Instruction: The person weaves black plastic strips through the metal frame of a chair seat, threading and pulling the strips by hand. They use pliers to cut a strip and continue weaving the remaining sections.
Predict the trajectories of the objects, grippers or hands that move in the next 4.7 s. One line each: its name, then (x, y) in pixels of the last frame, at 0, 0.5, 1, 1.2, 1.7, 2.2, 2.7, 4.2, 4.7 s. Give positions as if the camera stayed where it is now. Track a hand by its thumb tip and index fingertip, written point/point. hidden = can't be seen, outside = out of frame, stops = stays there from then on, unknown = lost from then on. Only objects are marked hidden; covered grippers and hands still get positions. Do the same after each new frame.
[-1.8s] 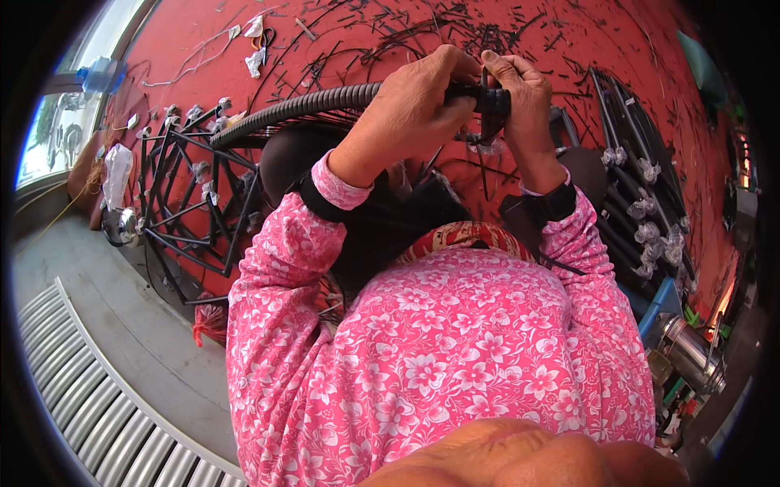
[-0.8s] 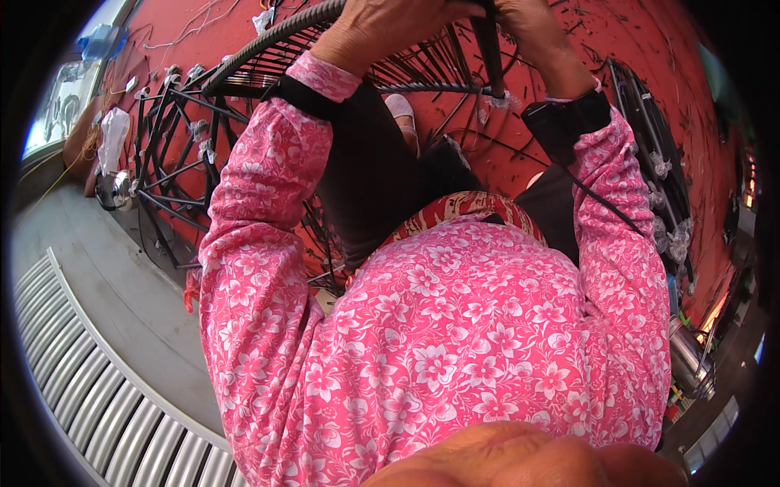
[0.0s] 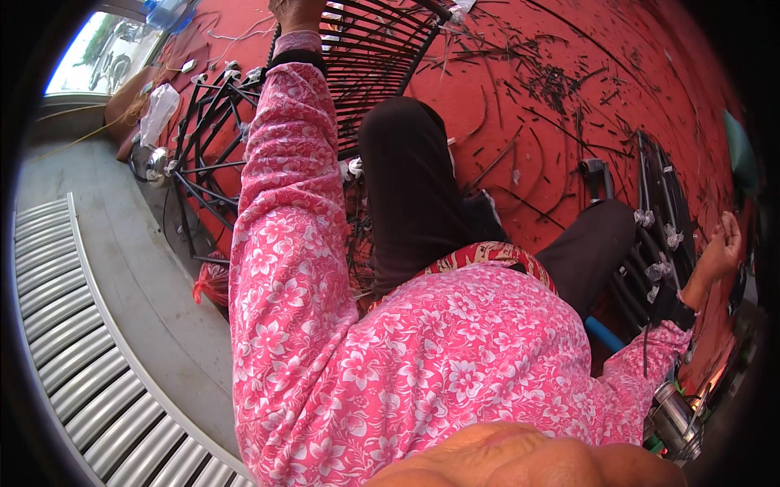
black woven metal chair frame: (366, 51) (380, 49) (354, 65) (346, 80) (348, 80) (369, 99) (362, 110) (377, 82) (404, 64)
long black plastic strip: (634, 122) (660, 142) (687, 167) (600, 168) (517, 85) (505, 21) (539, 28) (509, 145) (504, 117)
left hand: outside outside outside outside (288, 7)/(275, 6) (382, 1)/outside outside (333, 32)/(318, 30) (367, 26)/(357, 20)

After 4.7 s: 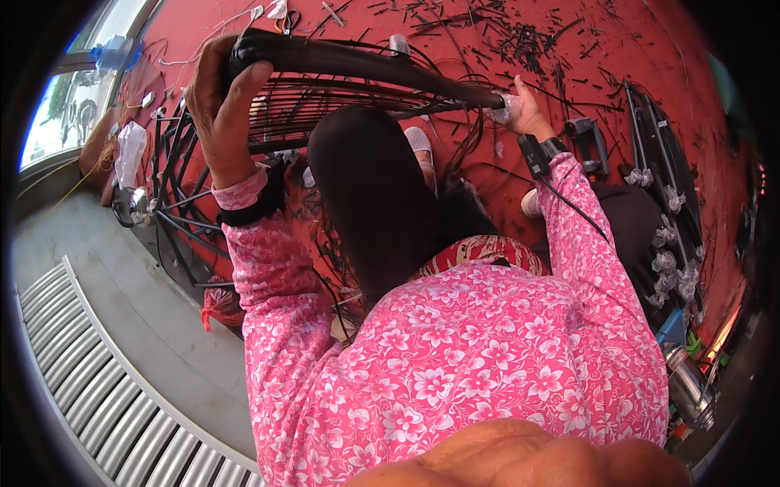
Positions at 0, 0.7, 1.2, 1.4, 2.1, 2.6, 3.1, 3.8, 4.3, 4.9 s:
black woven metal chair frame: (335, 93) (335, 66) (303, 88) (296, 96) (283, 122) (285, 135) (279, 156) (296, 129) (303, 128) (316, 114)
long black plastic strip: (487, 88) (521, 83) (502, 79) (497, 76) (491, 112) (511, 71) (503, 63) (473, 37) (481, 28) (490, 27)
left hand: (262, 57)/(250, 43) outside outside outside (251, 58)/(226, 51) (280, 74)/(238, 59) (288, 85)/(240, 67) (253, 8)/(239, 5) outside outside
right hand: (518, 75)/(486, 89) (506, 94)/(496, 102) (478, 79)/(471, 82) (491, 79)/(481, 82) (492, 125)/(486, 126) (525, 75)/(527, 75) (480, 48)/(481, 57) (473, 89)/(450, 72) (455, 55)/(466, 52) (453, 58)/(463, 50)

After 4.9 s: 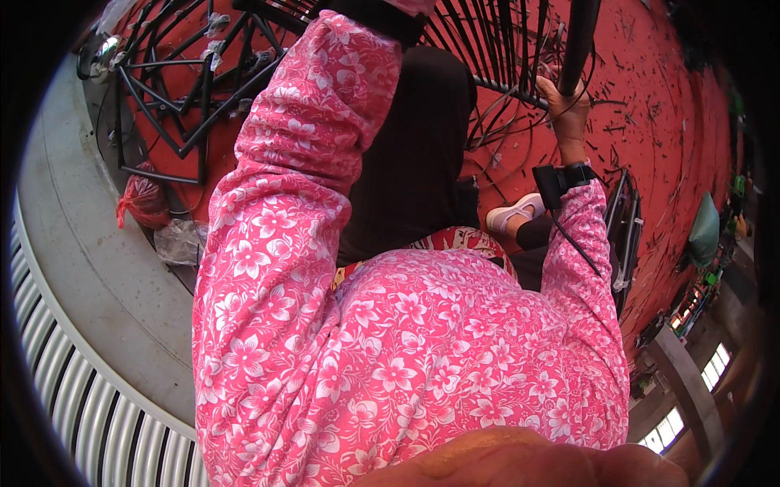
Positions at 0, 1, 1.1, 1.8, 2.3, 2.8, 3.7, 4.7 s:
black woven metal chair frame: (463, 34) (392, 13) (384, 14) (364, 2) outside outside outside (447, 3)
long black plastic strip: (587, 79) (647, 182) (646, 198) (573, 102) (510, 48) (567, 115) (590, 159) (562, 61)
right hand: (543, 76)/(551, 76) (651, 241)/(652, 230) (653, 285)/(657, 271) (651, 184)/(654, 175) (508, 39)/(531, 38) (585, 114)/(587, 112) (658, 236)/(668, 229) (593, 109)/(581, 102)

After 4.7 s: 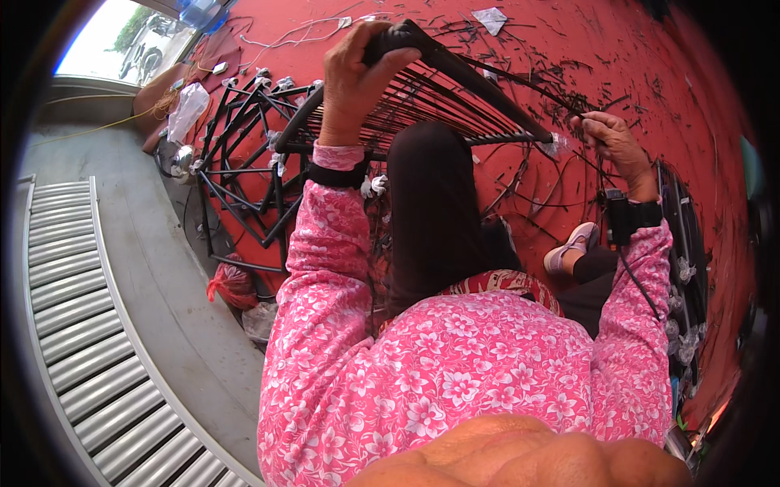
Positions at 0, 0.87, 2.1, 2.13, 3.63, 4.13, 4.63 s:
black woven metal chair frame: (408, 103) (375, 101) (368, 87) (365, 87) (375, 87) (379, 90) (382, 96)
long black plastic strip: (542, 91) (689, 137) (635, 209) (634, 213) (521, 119) (527, 139) (507, 131)
left hand: (415, 52)/(393, 33) (260, 28)/(268, 26) (266, 19)/(267, 20) (263, 21)/(266, 22) (290, 30)/(282, 33) (288, 24)/(286, 21) (283, 26)/(291, 28)
right hand: (586, 122)/(575, 121) (734, 205)/(737, 197) (686, 208)/(682, 202) (682, 210)/(678, 205) (514, 141)/(511, 140) (503, 144)/(500, 146) (504, 130)/(509, 123)

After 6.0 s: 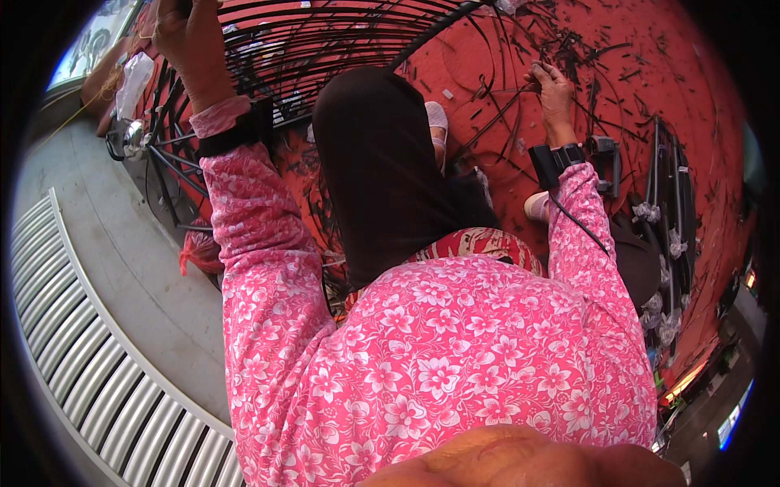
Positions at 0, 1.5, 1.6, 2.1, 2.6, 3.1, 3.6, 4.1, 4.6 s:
black woven metal chair frame: (311, 46) (322, 12) (321, 12) (340, 20) (344, 27) (332, 58) (338, 39) (348, 34) (341, 58)
long black plastic strip: (518, 67) hidden hidden (519, 17) outside (517, 12) (513, 42) (527, 72) (550, 81)
left hand: outside outside outside outside outside (191, 58)/(180, 26) unknown

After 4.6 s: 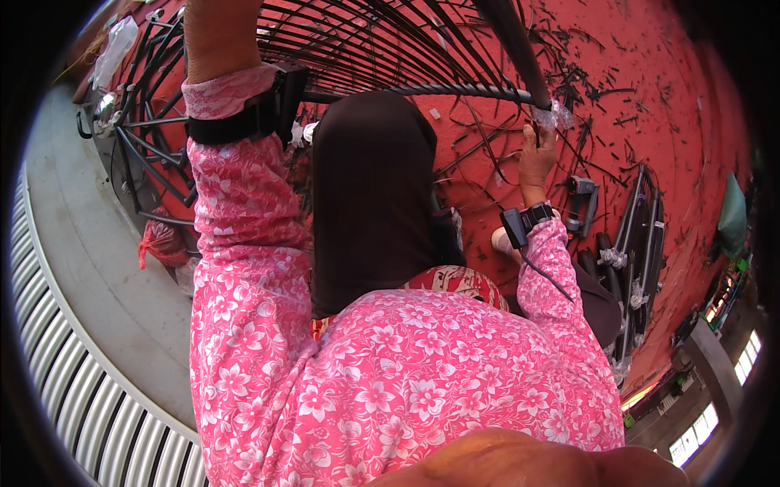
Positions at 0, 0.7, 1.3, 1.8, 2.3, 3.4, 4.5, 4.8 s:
black woven metal chair frame: (372, 51) (331, 40) (332, 42) (380, 49) (417, 56) (444, 92) (464, 122) (463, 124)
long black plastic strip: (530, 116) (497, 66) (505, 112) (531, 132) (531, 119) (587, 201) (626, 200) (632, 190)
right hand: (526, 124)/(533, 126) (527, 141)/(525, 141) (510, 142)/(508, 129) (539, 123)/(532, 124) (536, 123)/(525, 121) (604, 214)/(585, 208) (631, 212)/(616, 199) (635, 205)/(628, 197)

